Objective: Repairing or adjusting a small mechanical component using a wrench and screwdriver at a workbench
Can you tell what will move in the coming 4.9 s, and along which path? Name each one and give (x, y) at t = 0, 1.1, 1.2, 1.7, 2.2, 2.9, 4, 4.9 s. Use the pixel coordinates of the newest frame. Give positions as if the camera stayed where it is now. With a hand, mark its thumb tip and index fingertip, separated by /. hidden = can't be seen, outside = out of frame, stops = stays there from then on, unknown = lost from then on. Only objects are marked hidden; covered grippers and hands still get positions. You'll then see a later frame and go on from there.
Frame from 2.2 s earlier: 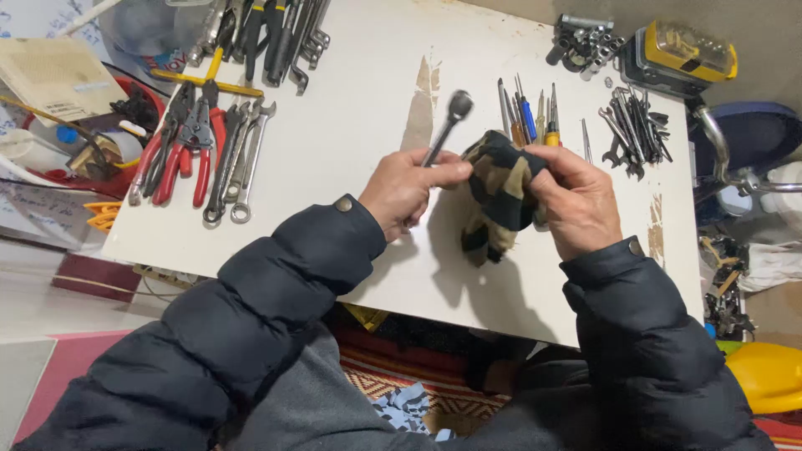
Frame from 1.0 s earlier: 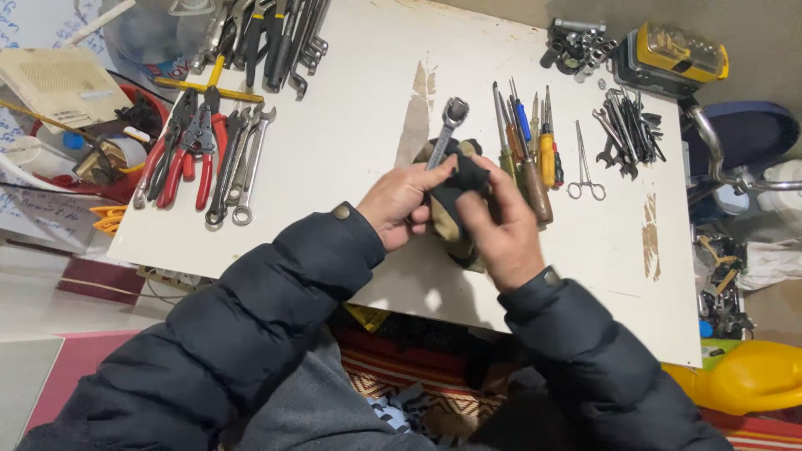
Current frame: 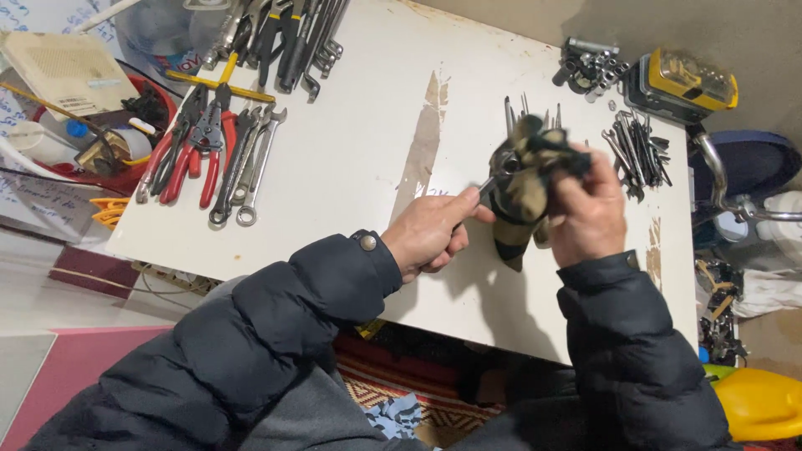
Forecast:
metal wrench with socket head: (484, 190) hidden hidden (490, 227) hidden hidden hidden hidden
black and tan striped cloth: (526, 185) (516, 218) (519, 216) (507, 232) (515, 217) (527, 202) (512, 195) (526, 194)
left hand: (473, 188)/(485, 213) (493, 220)/(481, 243) (498, 219)/(501, 250) (477, 236)/(468, 237) (497, 225)/(495, 257) (508, 218)/(504, 253) (492, 206)/(493, 231) (497, 203)/(494, 232)
right hand: (543, 168)/(560, 147) (533, 166)/(530, 162) (528, 164)/(531, 160) (489, 180)/(492, 184) (514, 170)/(526, 159) (536, 152)/(546, 151) (517, 171)/(542, 142) (558, 157)/(553, 152)

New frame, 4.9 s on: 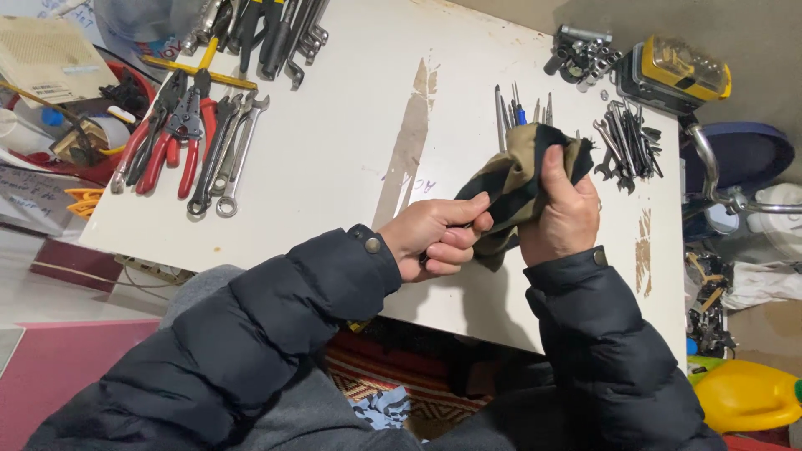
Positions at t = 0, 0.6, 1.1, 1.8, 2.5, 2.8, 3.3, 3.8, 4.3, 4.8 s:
metal wrench with socket head: hidden hidden hidden hidden hidden hidden hidden hidden (486, 173) (481, 194)
black and tan striped cloth: (516, 185) (515, 186) (522, 183) (521, 179) (515, 180) (504, 182) (510, 183) (515, 175) (543, 176) (498, 190)
left hand: (486, 195)/(483, 225) (484, 194)/(481, 224) (490, 199)/(485, 229) (488, 197)/(483, 226) (486, 194)/(483, 225) (485, 190)/(481, 220) (488, 196)/(483, 225) (492, 192)/(489, 225) (475, 180)/(482, 200) (475, 209)/(476, 189)
right hand: (548, 148)/(544, 143) (537, 149)/(537, 142) (549, 143)/(546, 141) (544, 141)/(541, 143) (528, 141)/(537, 142) (508, 156)/(520, 149) (505, 150)/(526, 155) (519, 148)/(539, 146) (599, 114)/(560, 142) (501, 164)/(507, 147)

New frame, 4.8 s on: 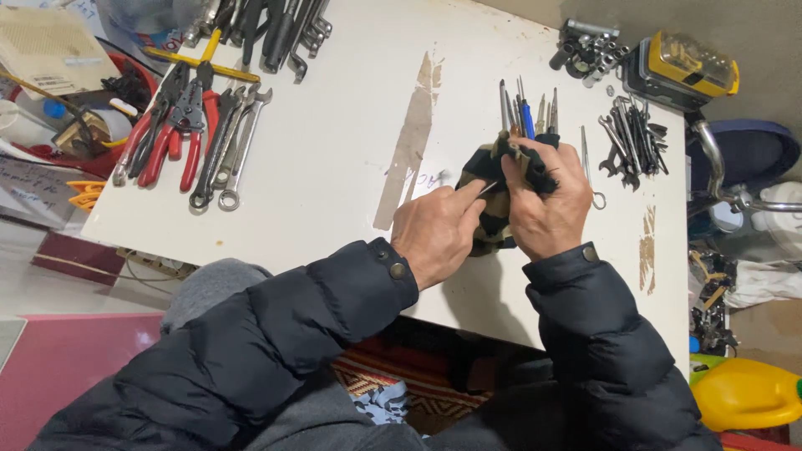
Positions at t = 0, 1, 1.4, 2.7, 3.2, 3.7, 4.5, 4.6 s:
metal wrench with socket head: (486, 189) (493, 187) (491, 190) hidden (477, 230) (458, 222) hidden hidden
black and tan striped cloth: (504, 185) (517, 184) (504, 195) (486, 242) (505, 236) (494, 230) (500, 250) (494, 247)
left hand: (480, 204)/(481, 184) (483, 202)/(485, 185) (481, 202)/(484, 185) (477, 233)/(468, 256) (467, 234)/(448, 232) (454, 223)/(430, 236) (454, 223)/(454, 231) (456, 225)/(454, 230)
right hand: (506, 159)/(513, 142) (551, 147)/(546, 146) (516, 160)/(517, 148) (500, 247)/(479, 212) (489, 239)/(500, 196) (501, 231)/(492, 172) (492, 201)/(492, 197) (498, 196)/(504, 191)

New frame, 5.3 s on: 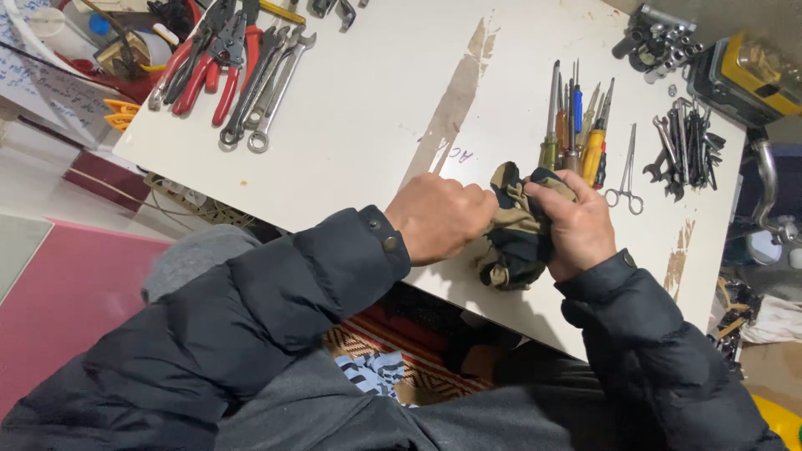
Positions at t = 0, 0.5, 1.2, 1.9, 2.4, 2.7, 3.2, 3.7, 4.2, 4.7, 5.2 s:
metal wrench with socket head: hidden hidden hidden hidden (481, 220) (495, 182) (527, 196) (509, 169) (526, 176) (526, 184) (526, 191)
black and tan striped cloth: (518, 228) (532, 206) (530, 213) (523, 218) (554, 175) (553, 169) (562, 185) (570, 161) (555, 189) (551, 171) (542, 198)
left hand: (470, 208)/(471, 212) (504, 214)/(488, 225) (499, 215)/(488, 227) (483, 216)/(490, 211) (510, 196)/(509, 201) (513, 178)/(520, 202) (523, 187)/(520, 219) (511, 168)/(513, 189) (516, 184)/(511, 205) (505, 187)/(499, 207) (516, 194)/(504, 213)
right hand: (521, 189)/(529, 182) (548, 178)/(566, 164) (548, 172)/(559, 161) (538, 180)/(545, 168) (609, 142)/(602, 128) (584, 140)/(594, 108) (621, 129)/(609, 139) (624, 139)/(625, 102) (593, 133)/(594, 127) (553, 162)/(557, 124) (565, 138)/(564, 135)

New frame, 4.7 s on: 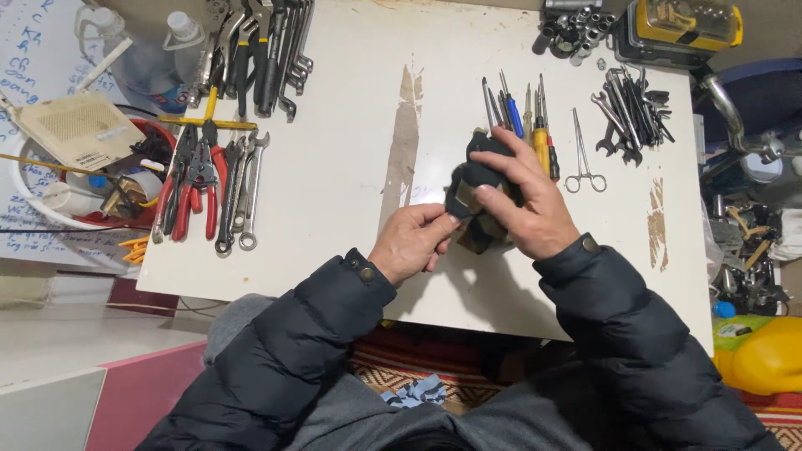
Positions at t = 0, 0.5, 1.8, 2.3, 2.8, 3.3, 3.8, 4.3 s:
metal wrench with socket head: (470, 210) (473, 215) (465, 210) (462, 193) (465, 196) (464, 201) (465, 190) (461, 201)
black and tan striped cloth: (482, 197) (489, 217) (485, 214) (496, 198) (492, 207) (485, 209) (486, 205) (482, 213)
right hand: (480, 190)/(475, 155) (489, 162)/(489, 157) (487, 183)/(491, 165) (524, 143)/(516, 139) (507, 156)/(516, 148) (489, 185)/(501, 150) (493, 171)/(499, 141) (491, 186)/(489, 156)

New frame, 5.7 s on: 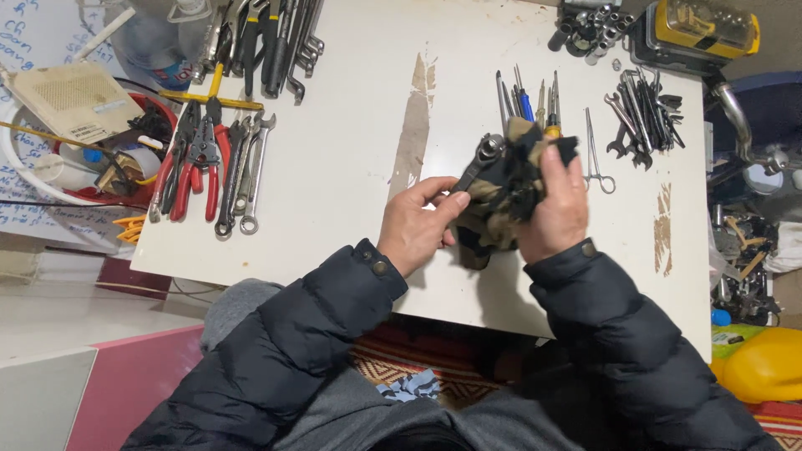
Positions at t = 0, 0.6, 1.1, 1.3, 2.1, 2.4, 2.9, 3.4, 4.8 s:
metal wrench with socket head: (466, 178) (467, 197) (467, 190) (463, 196) (477, 206) (468, 188) (470, 204) (469, 200) (471, 219)
black and tan striped cloth: (508, 194) (489, 203) (489, 207) (483, 214) (492, 214) (513, 191) (485, 210) (482, 227) (474, 248)
left hand: (461, 194)/(459, 185) (466, 207)/(467, 201) (459, 199)/(464, 197) (459, 205)/(463, 201) (468, 213)/(473, 212) (459, 201)/(462, 199) (465, 210)/(467, 198) (460, 210)/(462, 203) (465, 224)/(470, 218)
right hand: (543, 146)/(535, 134) (507, 190)/(505, 154) (502, 169)/(495, 153) (481, 183)/(479, 161) (501, 160)/(500, 162) (569, 121)/(559, 134) (488, 172)/(487, 166) (492, 172)/(488, 164) (474, 186)/(475, 187)

